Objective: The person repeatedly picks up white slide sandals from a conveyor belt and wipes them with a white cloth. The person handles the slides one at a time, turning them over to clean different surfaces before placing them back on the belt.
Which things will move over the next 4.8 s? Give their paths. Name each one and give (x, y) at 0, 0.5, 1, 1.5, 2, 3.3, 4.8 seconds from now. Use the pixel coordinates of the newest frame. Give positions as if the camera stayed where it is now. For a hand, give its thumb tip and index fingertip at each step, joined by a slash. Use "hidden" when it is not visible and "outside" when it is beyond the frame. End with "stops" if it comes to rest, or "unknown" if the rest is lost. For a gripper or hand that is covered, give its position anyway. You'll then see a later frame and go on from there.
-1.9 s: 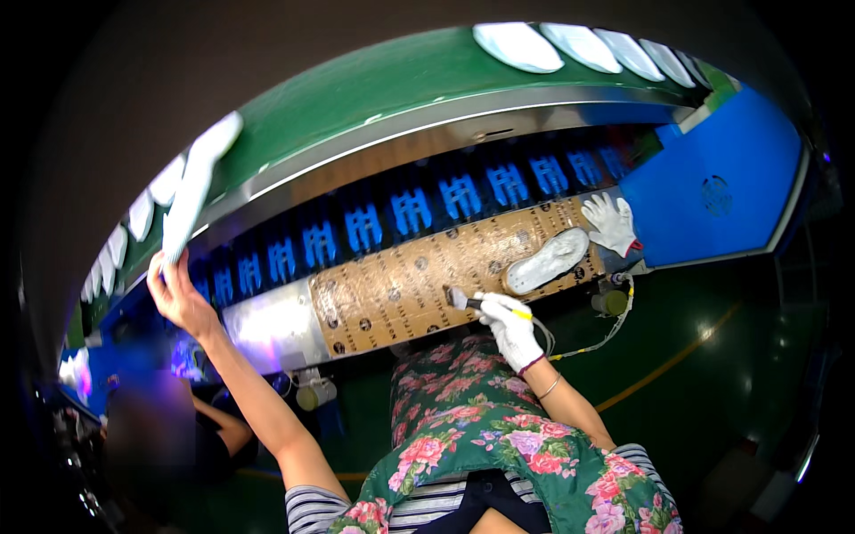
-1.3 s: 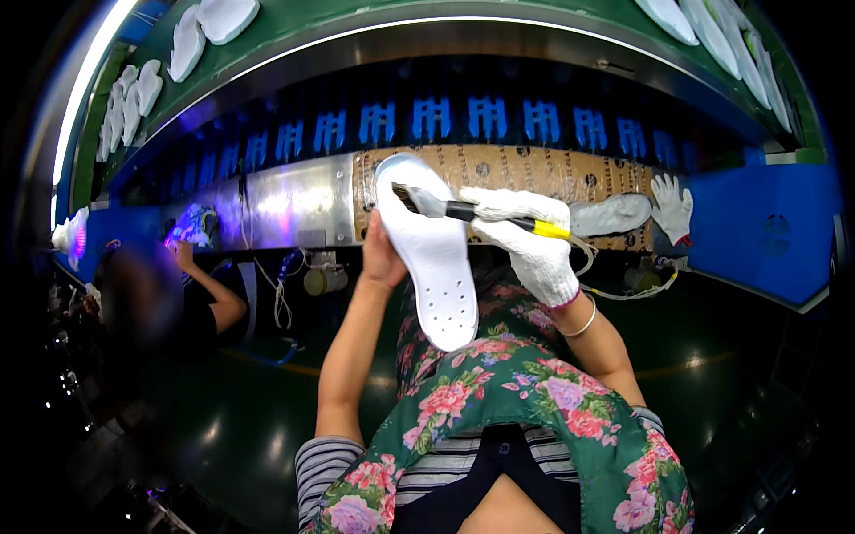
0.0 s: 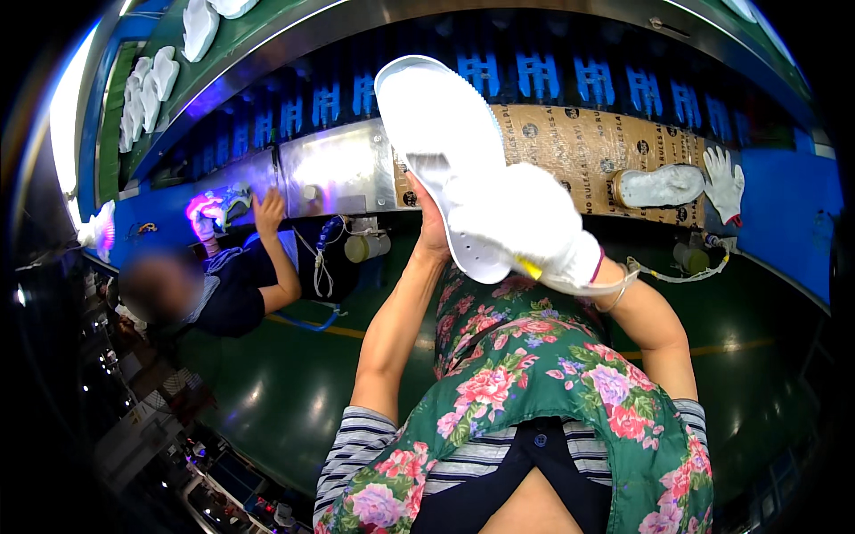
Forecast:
white shoe sole: (445, 163) (391, 149) (377, 134) (421, 111) (493, 138) (474, 141) (463, 135)
yellow-handled brush with hose: (481, 220) (490, 230) (489, 242) (494, 243) (492, 260) (536, 148) (489, 194)
left hand: (401, 175)/(460, 143) (349, 174)/(466, 154) (333, 160)/(444, 127) (347, 135)/(467, 117) (449, 133)/(490, 121) (446, 137)/(482, 121) (424, 178)/(491, 134)
right hand: (483, 235)/(466, 214) (479, 240)/(463, 228) (484, 258)/(473, 248) (488, 249)/(471, 243) (493, 279)/(477, 270) (532, 151)/(524, 137) (497, 202)/(488, 177)

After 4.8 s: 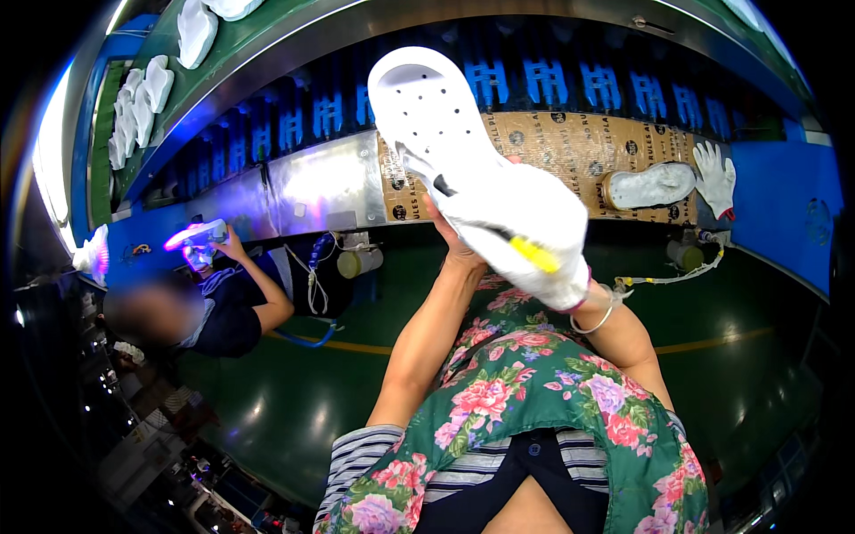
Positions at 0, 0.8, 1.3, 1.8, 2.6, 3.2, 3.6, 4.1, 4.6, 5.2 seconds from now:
white shoe sole: (448, 150) (421, 124) (417, 123) (445, 132) (476, 146) (520, 151) (491, 136) (512, 169) (496, 143) hidden
yellow-handled brush with hose: (474, 214) (499, 206) (521, 223) (516, 249) (507, 271) (494, 282) (499, 270) (612, 140) (592, 221) (592, 230)
left hand: (410, 196)/(476, 147) (388, 173)/(475, 108) (370, 176)/(466, 98) (390, 160)/(468, 102) (403, 133)/(510, 133) (451, 127)/(527, 151) (422, 120)/(518, 128) (454, 159)/(530, 166) (437, 192)/(497, 156) (714, 16)/(715, 35)
right hand: (483, 220)/(473, 196) (490, 219)/(493, 169) (511, 236)/(511, 224) (512, 258)/(504, 249) (500, 288)/(490, 280) (499, 299)/(484, 299) (502, 273)/(500, 263) (596, 145)/(597, 127) (592, 234)/(596, 222) (595, 228)/(596, 216)

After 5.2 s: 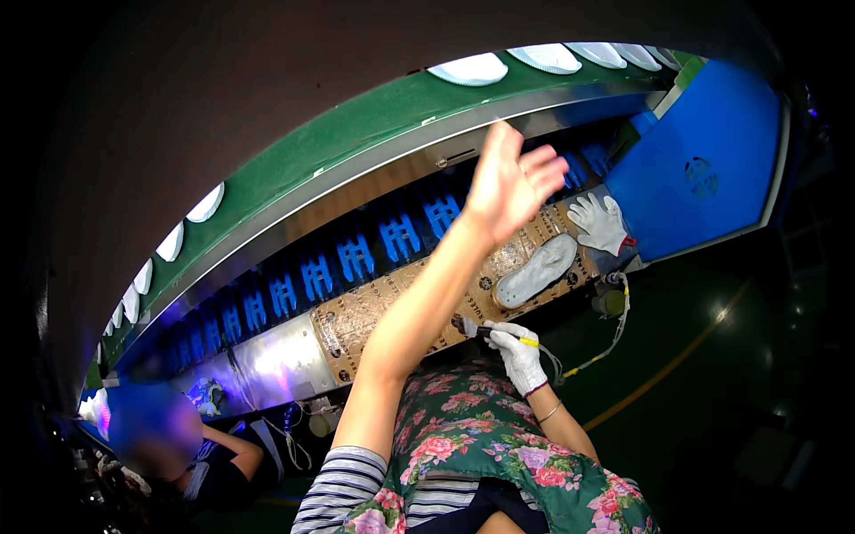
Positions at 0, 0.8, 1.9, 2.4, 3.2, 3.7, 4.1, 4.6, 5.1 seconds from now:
white shoe sole: (206, 203) (176, 231) (358, 367) (352, 367) (307, 358) (287, 351) (288, 342) (315, 327) (363, 336)
yellow-handled brush with hose: (494, 334) (472, 332) (358, 347) (359, 345) (372, 413) (370, 415) (372, 403) (367, 409) (376, 411)
left hand: (484, 122)/(512, 122) (190, 264)/(181, 254) (325, 375)/(372, 333) (318, 376)/(361, 330) (284, 376)/(350, 347) (262, 364)/(316, 334) (257, 355)/(317, 324) (273, 333)/(335, 301) (342, 315)/(373, 310)
right hand: (496, 332)/(494, 322) (471, 332)/(468, 323) (366, 360)/(344, 350) (367, 376)/(346, 363) (370, 418)/(350, 412) (372, 420)/(354, 420) (374, 413)/(360, 410) (372, 418)/(354, 414) (382, 421)/(363, 419)

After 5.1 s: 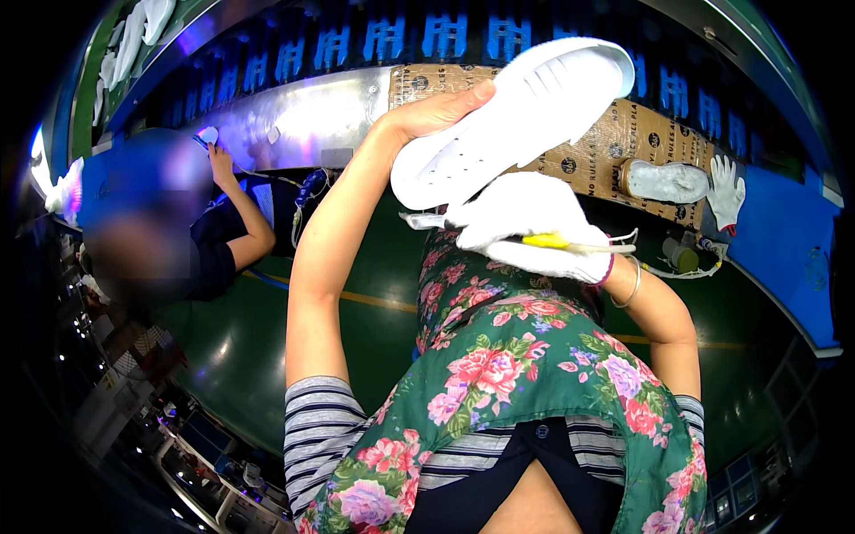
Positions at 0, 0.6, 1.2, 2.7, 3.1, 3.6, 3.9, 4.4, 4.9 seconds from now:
white shoe sole: (510, 123) (494, 100) (478, 139) (450, 53) (449, 51) (440, 47) (448, 46) (469, 58) (512, 75)
yellow-handled brush with hose: (484, 230) (527, 178) (546, 157) (528, 148) (529, 171) (545, 175) (516, 180) (540, 202) (512, 246)
left hand: (491, 81)/(510, 100) (472, 50)/(512, 76) (441, 125)/(480, 98) (393, 117)/(492, 50) (400, 102)/(516, 47) (384, 96)/(505, 35) (385, 91)/(514, 36) (397, 90)/(533, 69) (419, 55)/(551, 78)
right hand: (483, 246)/(463, 234) (523, 191)/(511, 170) (543, 170)/(538, 160) (506, 179)/(510, 128) (516, 178)/(524, 131) (523, 196)/(522, 177) (511, 200)/(510, 180) (529, 217)/(528, 202) (513, 254)/(501, 246)

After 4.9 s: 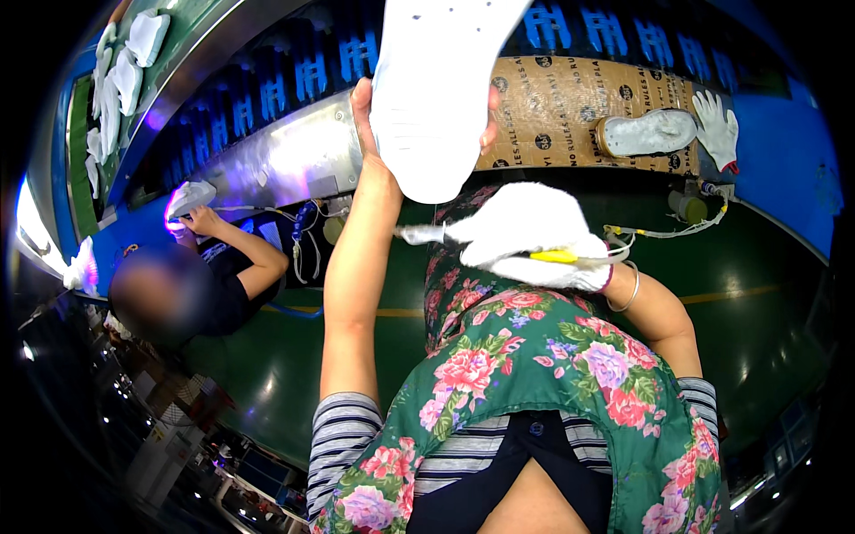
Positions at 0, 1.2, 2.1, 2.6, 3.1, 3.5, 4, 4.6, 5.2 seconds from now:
white shoe sole: (438, 73) (491, 122) hidden hidden hidden hidden hidden hidden hidden
white shoe sole: outside outside outside (142, 78) (426, 200) (409, 188) (427, 164) (397, 145) (348, 135)
yellow-handled brush with hose: (484, 243) (580, 89) (572, 161) (548, 144) (464, 147) (457, 152) (428, 203) (439, 212) (442, 223)
left hand: (343, 84)/(481, 62) (420, 118)/(516, 122) outside (133, 173)/(124, 163) (356, 161)/(402, 133) (352, 190)/(450, 146) (382, 184)/(434, 121) (339, 175)/(420, 110) (307, 172)/(421, 130)
right hand: (488, 250)/(471, 245) (568, 111)/(563, 87) (565, 163)/(565, 151) (546, 147)/(544, 134) (469, 162)/(460, 148) (459, 176)/(442, 154) (437, 206)/(408, 188) (445, 226)/(423, 210) (440, 244)/(420, 238)

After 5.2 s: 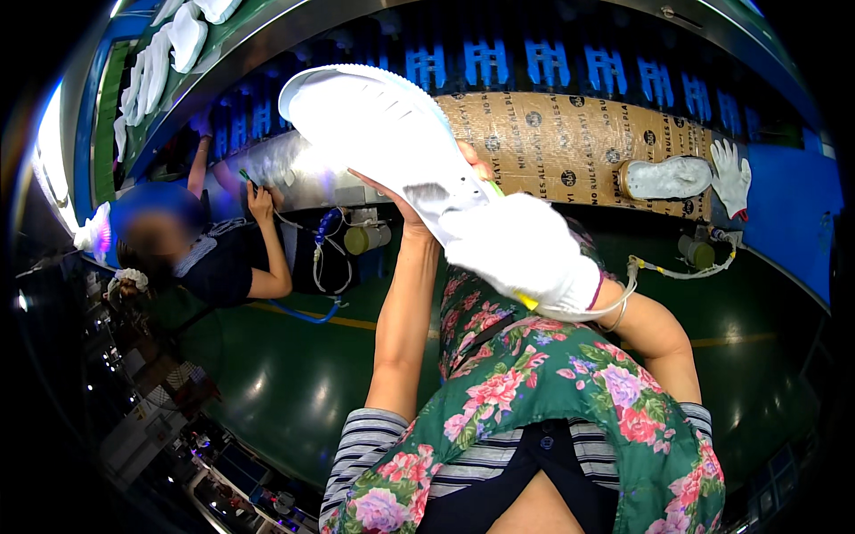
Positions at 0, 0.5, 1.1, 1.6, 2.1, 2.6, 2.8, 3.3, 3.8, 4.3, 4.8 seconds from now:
white shoe sole: (398, 150) (389, 150) (393, 147) (389, 149) (401, 140) (434, 120) (450, 120) (491, 135) (505, 166) (488, 143) (455, 161)
yellow-handled brush with hose: (474, 244) (490, 250) (476, 265) (481, 265) (491, 266) (492, 255) (500, 246) (503, 263) (492, 244) (513, 223) (525, 172)
left hand: (346, 179)/(463, 155) (335, 167)/(437, 140) (360, 147)/(424, 140) (383, 152)/(431, 163) (346, 144)/(434, 115) (346, 116)/(464, 82) (360, 113)/(478, 80) (451, 110)/(504, 113) (524, 134)/(522, 142) (470, 96)/(504, 121) (443, 155)/(485, 144)
right hand: (469, 264)/(453, 256) (483, 271)/(466, 263) (476, 278)/(458, 271) (477, 276)/(462, 269) (489, 280)/(474, 272) (494, 263)/(479, 254) (495, 264)/(482, 253) (495, 276)/(484, 268) (498, 253)/(477, 247) (506, 235)/(498, 224) (516, 184)/(508, 171)

